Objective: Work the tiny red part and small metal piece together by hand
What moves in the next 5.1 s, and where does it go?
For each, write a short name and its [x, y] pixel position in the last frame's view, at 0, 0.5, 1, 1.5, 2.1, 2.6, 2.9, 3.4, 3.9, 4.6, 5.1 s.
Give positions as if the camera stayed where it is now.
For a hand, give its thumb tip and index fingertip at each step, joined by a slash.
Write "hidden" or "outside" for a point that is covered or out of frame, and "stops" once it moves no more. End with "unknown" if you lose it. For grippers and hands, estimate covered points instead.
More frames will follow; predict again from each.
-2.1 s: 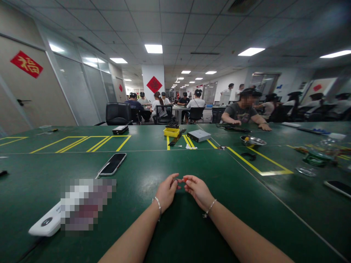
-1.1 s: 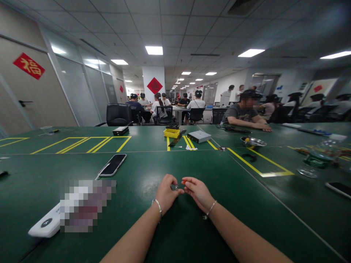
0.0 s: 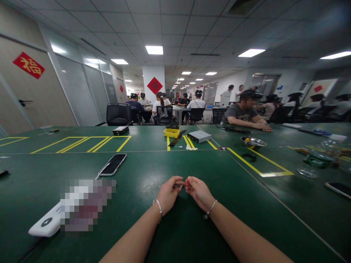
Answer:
small metal piece: [179, 186] [177, 183] [178, 187] [179, 187] [175, 181] [175, 179] [177, 181] [175, 183] [176, 183] [178, 182] [175, 183]
left hand: [180, 189]/[183, 180] [180, 188]/[181, 179] [180, 190]/[179, 185] [181, 189]/[181, 185] [175, 185]/[175, 174] [175, 182]/[176, 175] [175, 181]/[178, 176] [178, 185]/[178, 180] [176, 182]/[180, 178] [180, 186]/[178, 184] [177, 185]/[177, 178]

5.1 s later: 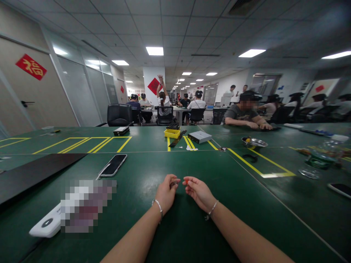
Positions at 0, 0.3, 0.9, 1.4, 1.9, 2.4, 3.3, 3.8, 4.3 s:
tiny red plastic part: [185, 183] [185, 182] [185, 183] [185, 181] [185, 183] [186, 181] hidden hidden [194, 176]
small metal piece: [175, 183] [176, 183] [177, 186] [177, 186] [177, 181] [177, 182] [177, 187] [177, 187] [193, 177]
left hand: [177, 185]/[177, 179] [178, 185]/[179, 180] [182, 190]/[177, 186] [180, 189]/[175, 185] [177, 184]/[178, 179] [179, 186]/[177, 178] [180, 188]/[180, 188] [179, 188]/[179, 188] [181, 190]/[180, 183]
right hand: [187, 181]/[186, 179] [186, 184]/[186, 180] [187, 183]/[186, 180] [188, 180]/[186, 182] [188, 180]/[186, 179] [188, 179]/[187, 181] [182, 185]/[179, 186] [181, 186]/[180, 190] [197, 175]/[198, 175]

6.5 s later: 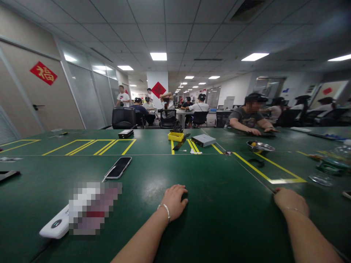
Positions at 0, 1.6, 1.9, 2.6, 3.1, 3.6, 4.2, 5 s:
left hand: [186, 201]/[188, 193] [185, 188]/[186, 191] [187, 190]/[187, 192] [187, 196]/[187, 190] [183, 184]/[186, 188] [184, 190]/[184, 183] [184, 187]/[185, 187] [187, 194]/[186, 191]

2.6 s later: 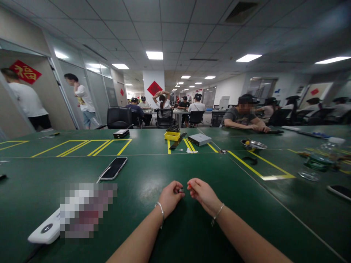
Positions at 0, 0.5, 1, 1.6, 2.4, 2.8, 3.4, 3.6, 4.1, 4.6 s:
tiny red plastic part: [189, 187] [189, 183] [186, 187] [185, 188] [184, 190] [182, 190] [181, 190] [182, 189] [183, 192] [183, 192]
left hand: [183, 195]/[183, 188] [179, 183]/[182, 187] [180, 189]/[180, 182] [180, 186]/[181, 185] [183, 192]/[182, 190] [181, 190]/[182, 191] [181, 191]/[182, 190] [182, 193]/[184, 186] [184, 198]/[183, 189] [184, 197]/[183, 190]
right hand: [190, 181]/[188, 184] [190, 179]/[190, 181] [187, 183]/[189, 184] [186, 183]/[186, 185] [184, 186]/[184, 187] [182, 186]/[182, 191] [182, 188]/[182, 190] [184, 186]/[184, 188] [184, 189]/[184, 187] [184, 190]/[184, 190]

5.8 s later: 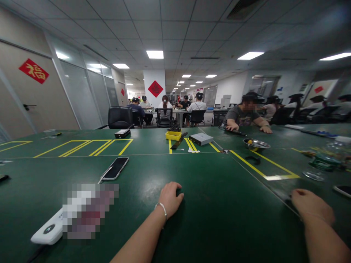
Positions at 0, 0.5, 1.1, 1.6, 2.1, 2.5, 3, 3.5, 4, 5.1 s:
tiny red plastic part: [247, 189] [293, 199] [293, 199] [293, 199] [293, 199] [293, 199] [293, 199] hidden hidden [189, 189]
left hand: [182, 195]/[182, 189] [182, 196]/[183, 186] [185, 201]/[188, 193] [185, 201]/[187, 193] [185, 201]/[187, 193] [185, 194]/[186, 190] [189, 196]/[192, 193] [189, 195]/[191, 193] [181, 186]/[181, 186] [182, 186]/[184, 188]
right hand: [293, 194]/[293, 193] [259, 178]/[259, 176] [229, 181]/[224, 176] unknown

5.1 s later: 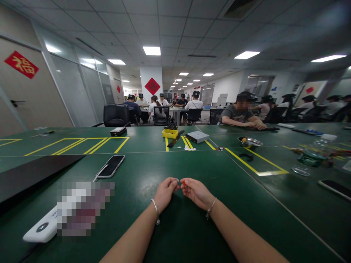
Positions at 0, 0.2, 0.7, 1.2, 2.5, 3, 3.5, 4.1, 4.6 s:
tiny red plastic part: [183, 184] [184, 185] [184, 185] [182, 185] [177, 185] [181, 189] stops
small metal piece: [179, 183] [177, 182] [177, 184] [175, 181] [175, 186] [180, 190] stops
left hand: [177, 182]/[179, 184] [175, 180]/[179, 185] [179, 186]/[178, 185] [174, 178]/[178, 187] [177, 187]/[175, 187] [182, 195]/[184, 184] [183, 196]/[182, 190] stops
right hand: [186, 181]/[182, 182] [186, 181]/[183, 181] [185, 180]/[183, 183] [184, 186]/[183, 182] [179, 185]/[176, 183] [183, 186]/[182, 180] stops

